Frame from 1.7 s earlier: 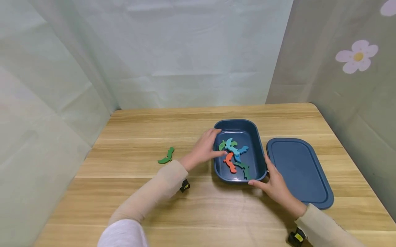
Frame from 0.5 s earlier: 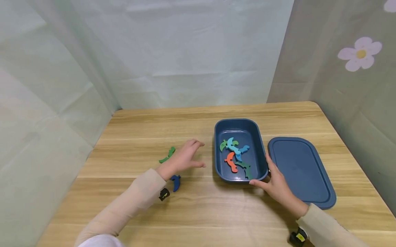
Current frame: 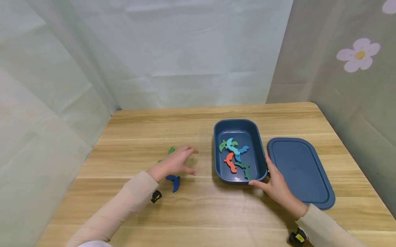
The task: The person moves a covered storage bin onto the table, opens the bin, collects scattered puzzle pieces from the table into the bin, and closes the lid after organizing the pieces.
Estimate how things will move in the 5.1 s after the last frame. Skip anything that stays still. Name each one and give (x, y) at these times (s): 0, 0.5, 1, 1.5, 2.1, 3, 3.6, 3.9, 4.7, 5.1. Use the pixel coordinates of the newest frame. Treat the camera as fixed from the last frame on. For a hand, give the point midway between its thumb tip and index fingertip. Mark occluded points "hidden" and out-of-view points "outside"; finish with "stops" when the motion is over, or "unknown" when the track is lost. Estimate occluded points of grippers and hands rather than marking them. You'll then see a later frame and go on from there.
dark blue dinosaur puzzle piece: (174, 180) (174, 180) (174, 180) (174, 180) (174, 179) (178, 178) (180, 175) (182, 170) (189, 165) (191, 161)
left hand: (190, 163) (180, 171) (173, 173) (168, 176) (168, 178) (170, 179) (172, 176) (174, 172) (181, 167) (184, 162)

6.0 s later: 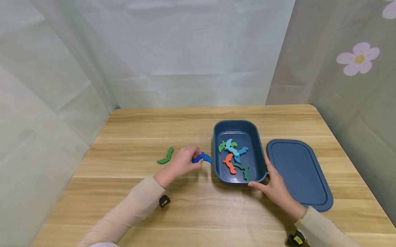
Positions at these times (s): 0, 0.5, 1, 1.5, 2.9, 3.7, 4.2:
dark blue dinosaur puzzle piece: (202, 157) (212, 157) (221, 160) (227, 160) (238, 170) stops
left hand: (193, 159) (204, 159) (214, 161) (221, 161) (230, 170) (228, 157) unknown

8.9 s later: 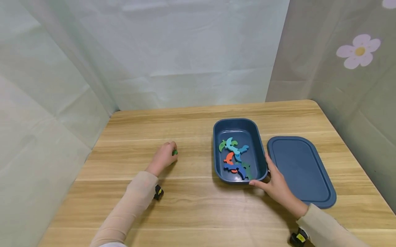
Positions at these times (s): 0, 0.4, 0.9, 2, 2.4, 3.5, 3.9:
green dinosaur puzzle piece: (174, 152) (177, 152) (182, 148) (197, 139) (204, 138) (220, 137) hidden
left hand: (169, 153) (171, 153) (177, 149) (194, 138) (200, 136) (216, 136) unknown

